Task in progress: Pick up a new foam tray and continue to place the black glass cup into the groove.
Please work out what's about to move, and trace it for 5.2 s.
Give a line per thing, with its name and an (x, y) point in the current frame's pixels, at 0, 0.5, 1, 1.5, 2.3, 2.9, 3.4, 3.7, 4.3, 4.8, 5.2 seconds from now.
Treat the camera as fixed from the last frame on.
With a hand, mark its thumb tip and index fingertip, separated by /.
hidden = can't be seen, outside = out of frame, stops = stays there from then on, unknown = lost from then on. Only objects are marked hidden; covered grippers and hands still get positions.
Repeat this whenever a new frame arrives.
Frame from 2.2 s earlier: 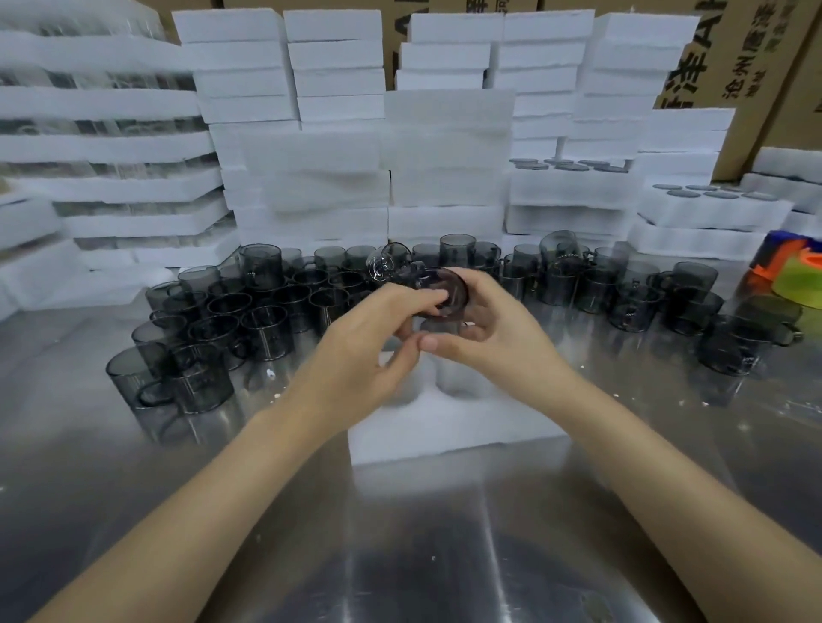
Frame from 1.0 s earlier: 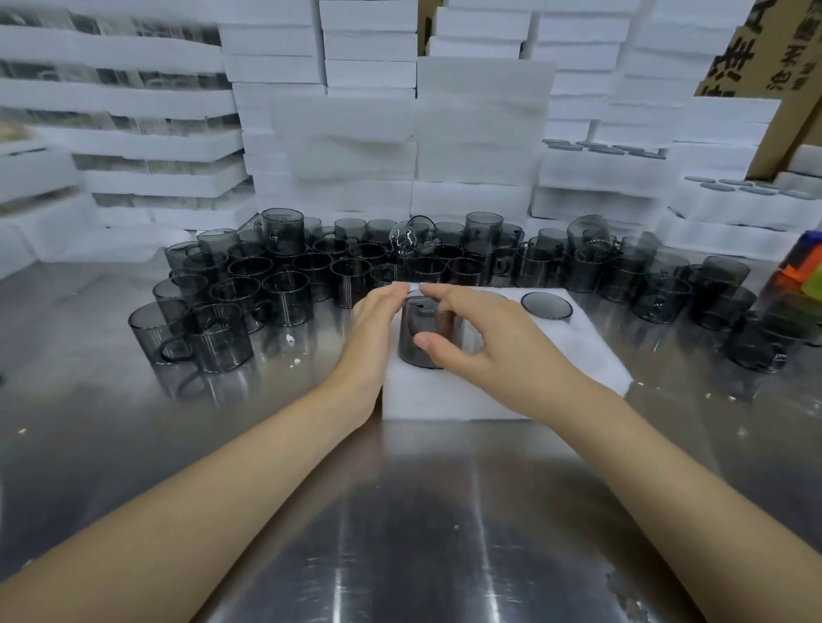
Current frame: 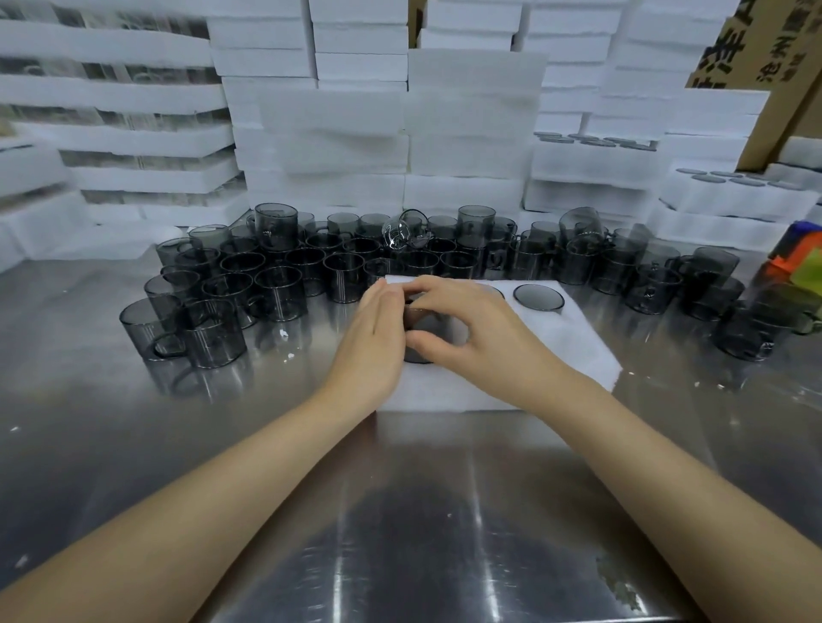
black glass cup: (280, 293) (280, 293) (280, 293) (340, 286) (467, 270) (480, 278) (501, 323) (497, 321) (499, 339) stops
black glass cup: (211, 333) (211, 333) (211, 333) (211, 333) (211, 333) (211, 333) (211, 333) (211, 333) (211, 329) (389, 275) (471, 290)
left hand: (395, 286)/(435, 297) (390, 296)/(432, 294) (412, 307)/(415, 271) (309, 270)/(308, 254) (445, 295)/(450, 291) (452, 293)/(437, 229) (395, 270)/(416, 270) (390, 266)/(410, 269) (266, 318)/(245, 305) (359, 294)/(410, 219) (485, 355)/(506, 352)
right hand: (405, 333)/(401, 325) (420, 356)/(405, 329) (416, 393)/(409, 293) (453, 308)/(457, 234) (451, 306)/(468, 224) (461, 301)/(475, 220) (474, 356)/(510, 307) (464, 326)/(451, 267) (556, 229)/(529, 223) (507, 279)/(501, 234) (459, 333)/(457, 250)

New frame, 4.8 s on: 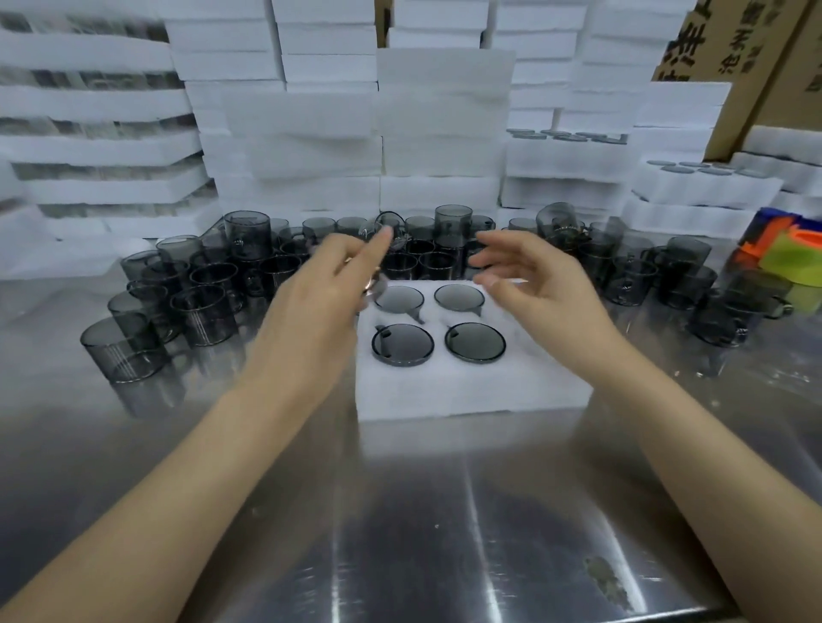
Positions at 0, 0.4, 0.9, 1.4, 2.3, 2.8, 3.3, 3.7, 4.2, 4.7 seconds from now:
white foam tray: (470, 349) (470, 349) (470, 349) (470, 349) (470, 349) (470, 349) (476, 349) (477, 350) (446, 281) (441, 285)
black glass cup: (402, 344) (402, 344) (402, 344) (402, 344) (402, 344) (402, 344) (404, 344) (409, 348) (372, 325) (373, 326)
black glass cup: (475, 342) (475, 342) (475, 342) (475, 342) (475, 342) (475, 342) (478, 343) (482, 343) (449, 327) (448, 325)
black glass cup: (363, 283) (447, 295) (470, 281) (539, 272) (550, 328) (545, 337) (546, 339) (548, 341) (513, 331) (511, 325)
left hand: (335, 303)/(383, 223) (465, 360)/(486, 356) (443, 312)/(436, 260) (409, 294)/(428, 287) (384, 305)/(411, 295) (382, 314)/(397, 319) (377, 315)/(388, 325) (395, 307)/(402, 309) (372, 282)/(310, 222) (377, 288)/(366, 266)
right hand: (485, 280)/(477, 234) (439, 338)/(432, 253) (440, 332)/(459, 241) (522, 289)/(513, 218) (543, 274)/(505, 250) (491, 316)/(494, 283) (514, 303)/(537, 265) (519, 327)/(528, 268) (495, 306)/(523, 237) (503, 289)/(526, 227)

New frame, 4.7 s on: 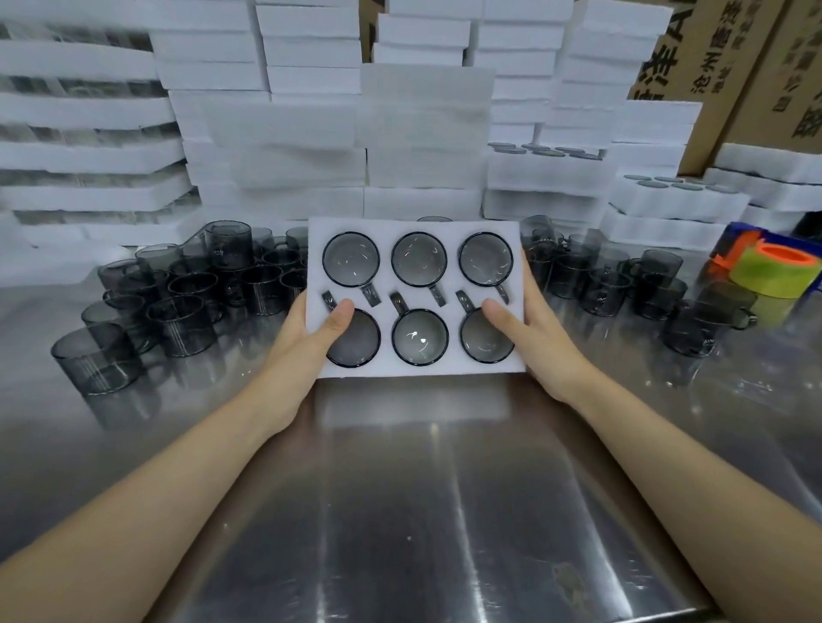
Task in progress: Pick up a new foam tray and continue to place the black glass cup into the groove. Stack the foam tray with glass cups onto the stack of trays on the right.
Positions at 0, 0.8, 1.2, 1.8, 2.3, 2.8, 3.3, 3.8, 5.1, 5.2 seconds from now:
white foam tray: (416, 298) (425, 279) (589, 167) (546, 112) (552, 131) stops
second white foam tray: (428, 85) (428, 85) (428, 85) (428, 85) (428, 85) (414, 63) (361, 65) (387, 384) (418, 369) (418, 372)
black glass cup: (349, 338) (369, 306) (546, 141) (514, 90) hidden hidden hidden hidden hidden hidden
black glass cup: (420, 338) (439, 282) (609, 165) hidden hidden hidden hidden hidden hidden hidden
black glass cup: (487, 337) (505, 269) (673, 203) hidden hidden hidden hidden hidden hidden hidden
black glass cup: hidden hidden hidden hidden hidden hidden hidden hidden (439, 209) (407, 226)
left hand: (354, 299)/(346, 277) (350, 296)/(356, 275) (369, 297)/(399, 311) (381, 285)/(399, 322) (380, 293)/(400, 324) (383, 289)/(400, 328) (352, 288)/(374, 292) (238, 289)/(264, 278) (305, 313)/(298, 292) (309, 291)/(308, 277)
right hand: (479, 300)/(502, 241) (422, 328)/(418, 294) (572, 209)/(579, 168) (557, 119)/(542, 95) (520, 116)/(509, 78) (424, 91)/(417, 49) (379, 139)/(382, 116) (373, 404)/(375, 397) (427, 246)/(445, 221) (399, 267)/(418, 192)

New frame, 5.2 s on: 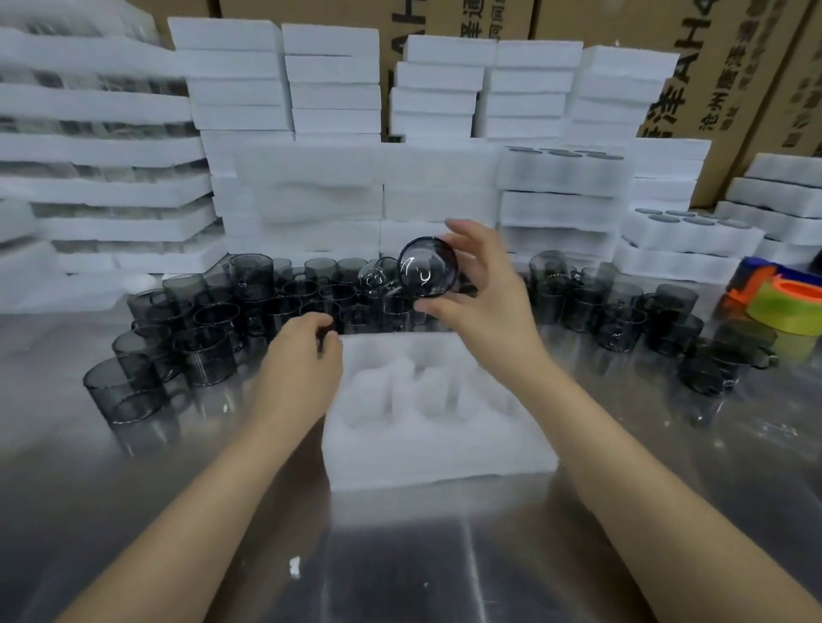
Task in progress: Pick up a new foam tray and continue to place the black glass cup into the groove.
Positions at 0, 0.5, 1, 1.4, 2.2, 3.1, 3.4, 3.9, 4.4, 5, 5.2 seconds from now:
second white foam tray: (434, 409) (435, 410) (435, 410) (435, 410) (435, 410) (435, 410) (435, 410) (435, 410) (461, 408) (495, 386) (495, 389)
black glass cup: (426, 267) (398, 316) (390, 332) (393, 322) (401, 306) (372, 339) (369, 347) (365, 350) (396, 349) (416, 334) (418, 335)
left hand: (329, 326)/(327, 311) (402, 335)/(384, 293) (408, 362)/(381, 294) (403, 350)/(398, 318) (336, 280)/(387, 287) (373, 322)/(388, 295) (360, 320)/(364, 307) (347, 345)/(368, 335) (317, 352)/(328, 331) (330, 342)/(325, 303) (331, 339)/(329, 313)
right hand: (417, 306)/(438, 237) (393, 339)/(394, 285) (386, 358)/(386, 297) (395, 354)/(392, 286) (383, 342)/(410, 271) (395, 338)/(386, 329) (396, 340)/(365, 322) (384, 356)/(350, 352) (402, 375)/(379, 370) (432, 360)/(405, 350) (433, 360)/(404, 352)

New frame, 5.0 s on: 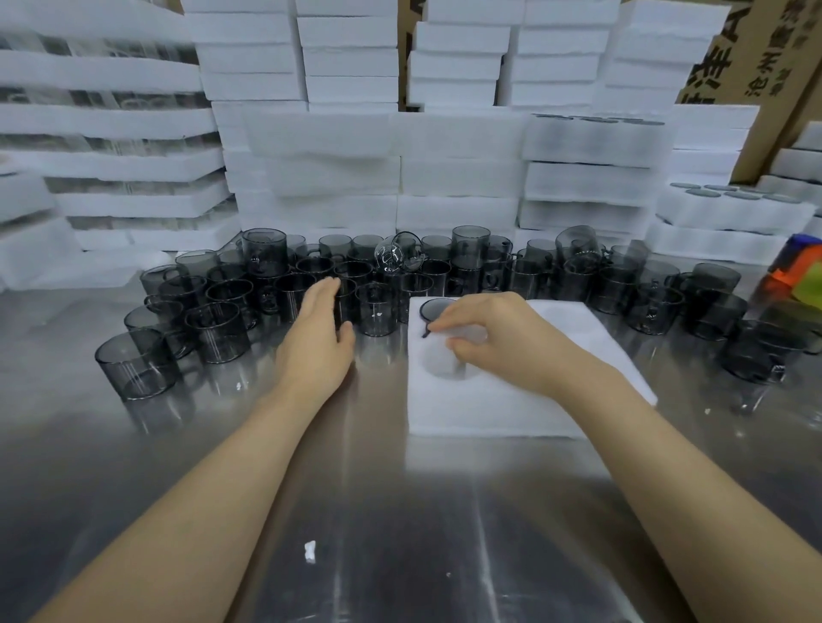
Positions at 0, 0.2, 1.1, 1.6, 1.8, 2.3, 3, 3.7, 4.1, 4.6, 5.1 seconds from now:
second white foam tray: (524, 367) (524, 370) (524, 370) (524, 370) (524, 370) (524, 370) (524, 370) (524, 370) (522, 368) (499, 372) (496, 375)
black glass cup: (337, 301) (335, 306) (446, 283) (459, 273) (464, 276) (467, 310) (451, 341) (439, 359) (426, 364) stops
black glass cup: (218, 333) (218, 333) (218, 333) (218, 333) (218, 333) (218, 333) (218, 333) (218, 333) (220, 331) (308, 332) (420, 285)
left hand: (345, 320)/(340, 279) (346, 317)/(344, 290) (404, 307)/(425, 284) (424, 310)/(419, 265) (430, 317)/(435, 271) (439, 295)/(460, 278) (413, 300)/(452, 306) (351, 283)/(369, 272) (287, 336)/(242, 308) (318, 350)/(302, 329) (421, 297)/(401, 256)
right hand: (453, 339)/(424, 328) (454, 340)/(423, 330) (427, 317)/(440, 245) (452, 287)/(456, 250) (480, 266)/(457, 276) (458, 272)/(477, 316) (420, 297)/(465, 327) (386, 367)/(428, 303) (545, 293)/(560, 283) (548, 303)/(544, 296) (430, 326)/(434, 241)

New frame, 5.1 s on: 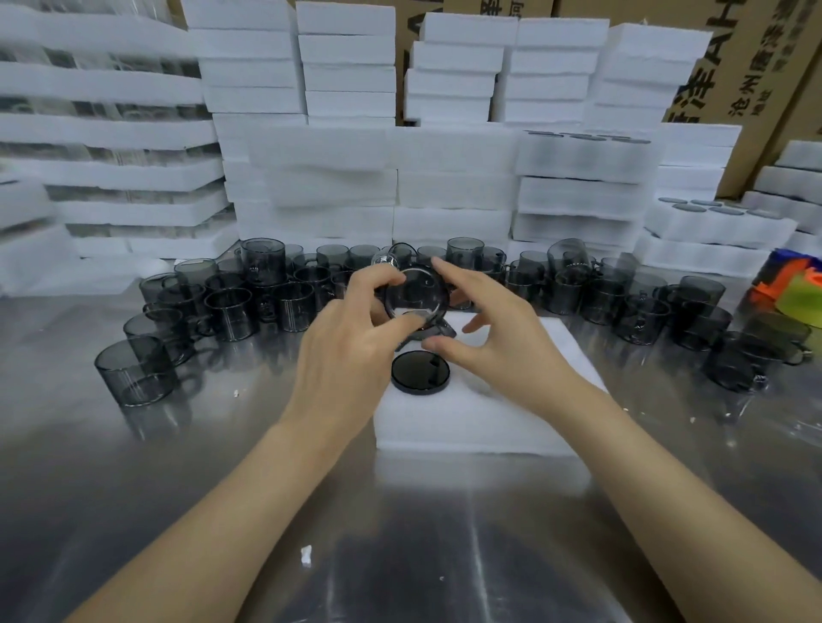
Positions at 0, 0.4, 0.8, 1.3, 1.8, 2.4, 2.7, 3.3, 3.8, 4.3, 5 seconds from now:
black glass cup: (416, 297) (431, 301) (477, 277) (493, 308) (481, 326) stops
black glass cup: (136, 371) (136, 371) (136, 371) (136, 371) (136, 371) (136, 371) (136, 371) (144, 379) (334, 328) (395, 316) (420, 319)
left hand: (417, 308)/(397, 268) (412, 326)/(402, 253) (412, 307)/(408, 267) (408, 316)/(415, 301) (409, 320)/(416, 310) (407, 326)/(414, 322) (354, 320)/(345, 319) (246, 346)/(236, 361) (360, 354)/(353, 285) (399, 336)/(394, 253) (428, 337)/(416, 248)
right hand: (425, 336)/(429, 254) (432, 332)/(432, 256) (473, 282)/(481, 277) (485, 283)/(502, 323) (460, 318)/(454, 285) (442, 342)/(448, 314) (561, 297)/(548, 306) (539, 313)/(521, 316) (538, 314)/(522, 314) (532, 315)/(517, 311) (474, 318)/(457, 261)

